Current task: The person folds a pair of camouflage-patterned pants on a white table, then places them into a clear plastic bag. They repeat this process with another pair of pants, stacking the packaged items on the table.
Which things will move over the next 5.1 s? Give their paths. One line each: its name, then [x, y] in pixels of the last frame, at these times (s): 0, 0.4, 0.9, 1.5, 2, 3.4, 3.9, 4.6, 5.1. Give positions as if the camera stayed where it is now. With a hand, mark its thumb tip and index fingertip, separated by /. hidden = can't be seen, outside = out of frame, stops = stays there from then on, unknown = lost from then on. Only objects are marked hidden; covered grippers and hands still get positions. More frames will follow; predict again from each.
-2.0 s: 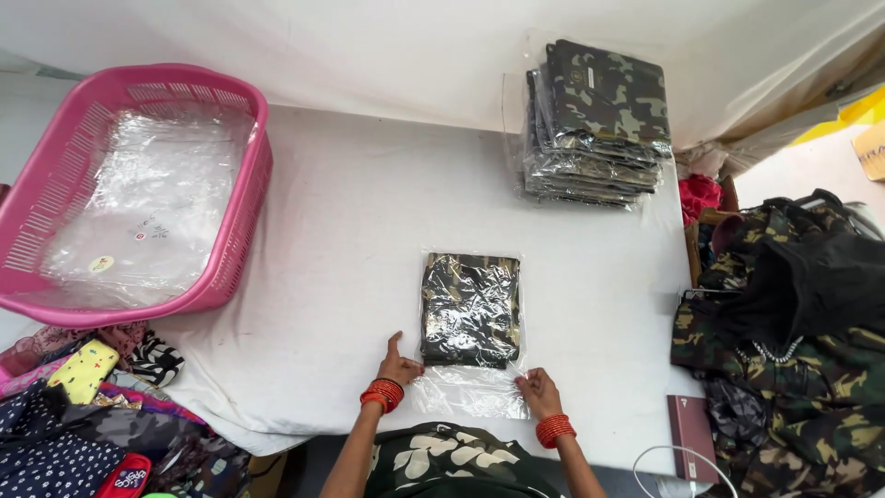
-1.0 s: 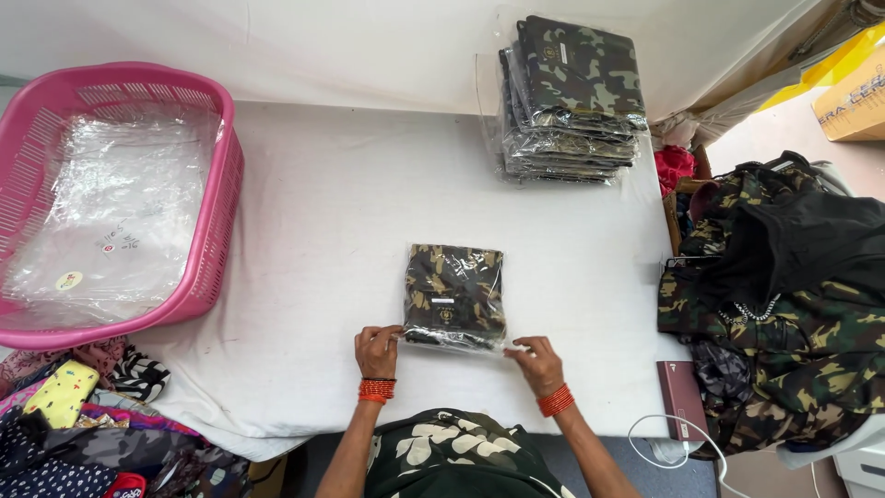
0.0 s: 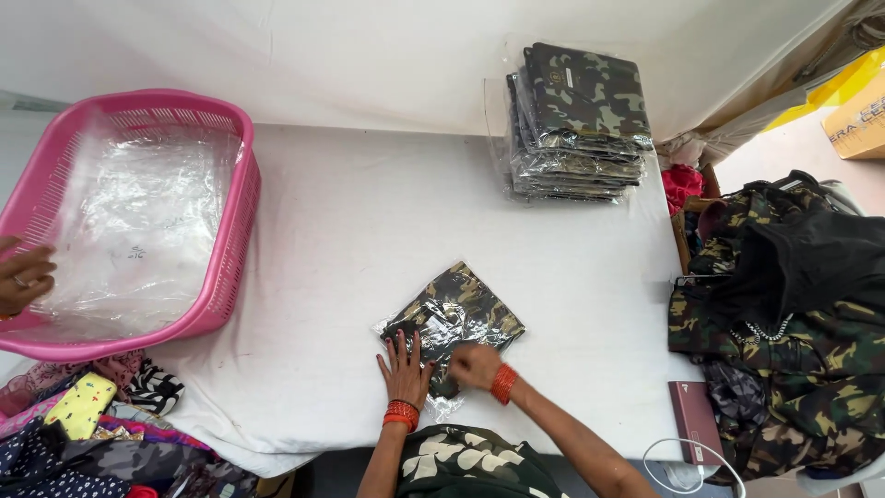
folded camouflage pants in clear plastic bag: [451, 326] [447, 332] [460, 344] [491, 303] [605, 96] stops
black garment: [813, 263] [813, 263] [813, 263] [813, 263] [813, 263] [813, 263] outside [839, 293] [477, 313]
left hand: [434, 360]/[415, 332] [421, 372]/[384, 361] [417, 355]/[419, 357] [446, 307]/[441, 299] [563, 101]/[554, 88] unknown
right hand: [451, 363]/[456, 369] [497, 308]/[503, 293] [500, 352]/[518, 324] [537, 304]/[541, 282] [649, 119]/[661, 100] [726, 186]/[739, 173] [786, 291]/[842, 274] [723, 298]/[723, 274] [526, 365]/[531, 327]

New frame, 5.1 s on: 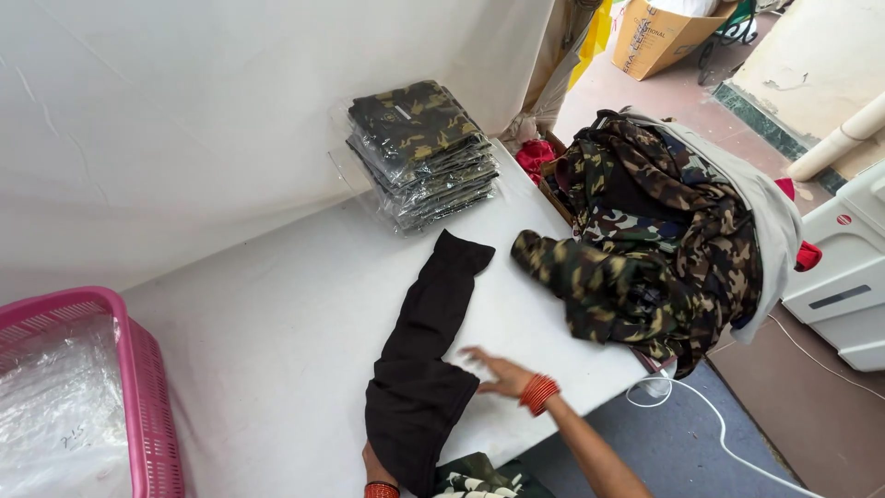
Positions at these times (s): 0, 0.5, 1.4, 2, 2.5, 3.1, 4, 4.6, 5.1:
black garment: [422, 362] [422, 362] [422, 362] [422, 362] [442, 318] [430, 321] outside hidden hidden
camouflage pants with black tag: [608, 288] [585, 303] [409, 405] [386, 437] [372, 456] [397, 441] [397, 441] [403, 433] [407, 421]
right hand: [480, 385]/[466, 349] [579, 296]/[578, 288] [481, 371]/[468, 324] [461, 350]/[439, 332] [438, 378]/[401, 343] [467, 295]/[459, 274] [365, 445]/[336, 419] [439, 443]/[423, 410] [411, 380]/[417, 352]

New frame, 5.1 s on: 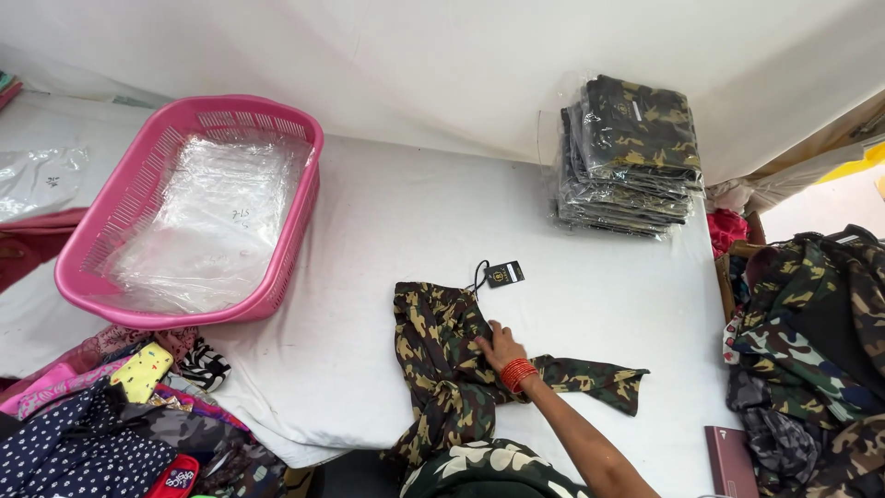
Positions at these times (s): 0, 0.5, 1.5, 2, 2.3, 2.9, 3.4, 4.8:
camouflage pants with black tag: [454, 367] [458, 366] [604, 256] [534, 236] [548, 218] [606, 217] [710, 108] [476, 344]
right hand: [477, 338]/[493, 320] [487, 321]/[479, 323] [690, 119]/[688, 67] [578, 275]/[564, 258] [748, 115]/[751, 91] [844, 147]/[840, 36] outside [548, 279]/[521, 283]

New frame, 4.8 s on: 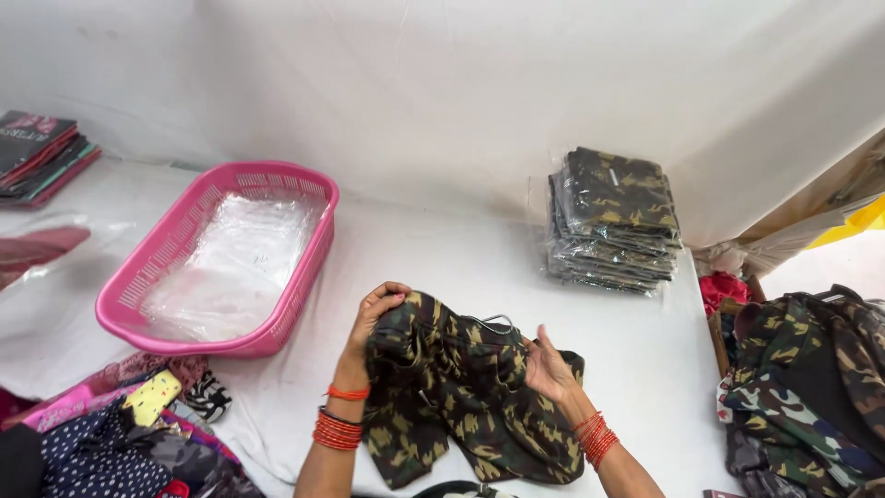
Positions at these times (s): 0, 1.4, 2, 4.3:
camouflage pants with black tag: [463, 387] [494, 407] [502, 360] [441, 245]
left hand: [402, 298]/[406, 289] [491, 342]/[503, 335] [540, 252]/[544, 242] [242, 143]/[246, 133]
right hand: [538, 329]/[514, 333] [515, 330]/[523, 308] [532, 320]/[566, 300] [738, 380]/[743, 379]

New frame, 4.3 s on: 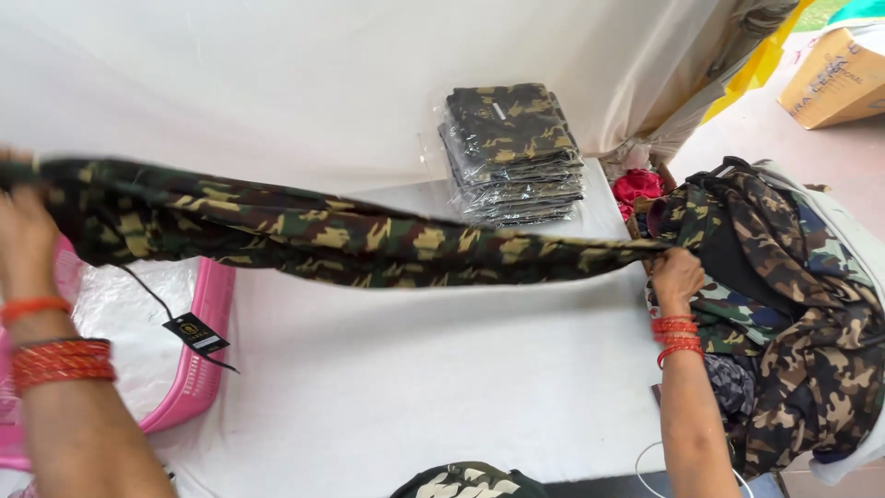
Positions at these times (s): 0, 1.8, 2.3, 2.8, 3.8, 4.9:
camouflage pants with black tag: [325, 238] [409, 372] [410, 373] [415, 362] [423, 308] [428, 365]
right hand: [655, 261]/[659, 258] [629, 318]/[633, 321] [629, 310]/[635, 312] [637, 305]/[642, 310] [675, 279]/[685, 279] [568, 312]/[572, 299]

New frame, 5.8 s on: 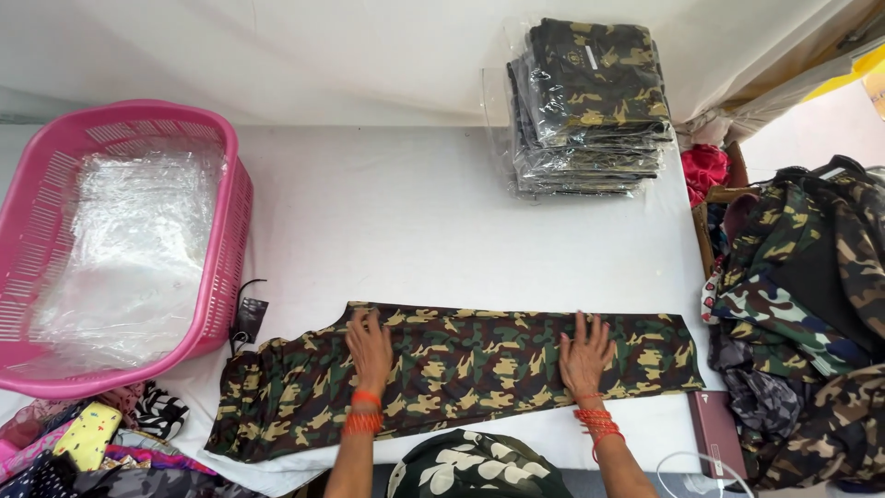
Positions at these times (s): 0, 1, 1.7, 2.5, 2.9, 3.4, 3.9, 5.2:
left hand: [387, 330]/[376, 314] [409, 431]/[402, 426] [393, 387]/[378, 363] [443, 387]/[432, 357] [339, 414]/[314, 398] [249, 413]/[216, 421] [236, 396]/[213, 396] [379, 382]/[354, 357]
right hand: [561, 334]/[578, 309] [635, 350]/[670, 337] [647, 325]/[690, 323] [586, 344]/[601, 319] [660, 320]/[693, 312] [609, 365]/[636, 347] [608, 369]/[632, 350] [544, 368]/[563, 337]

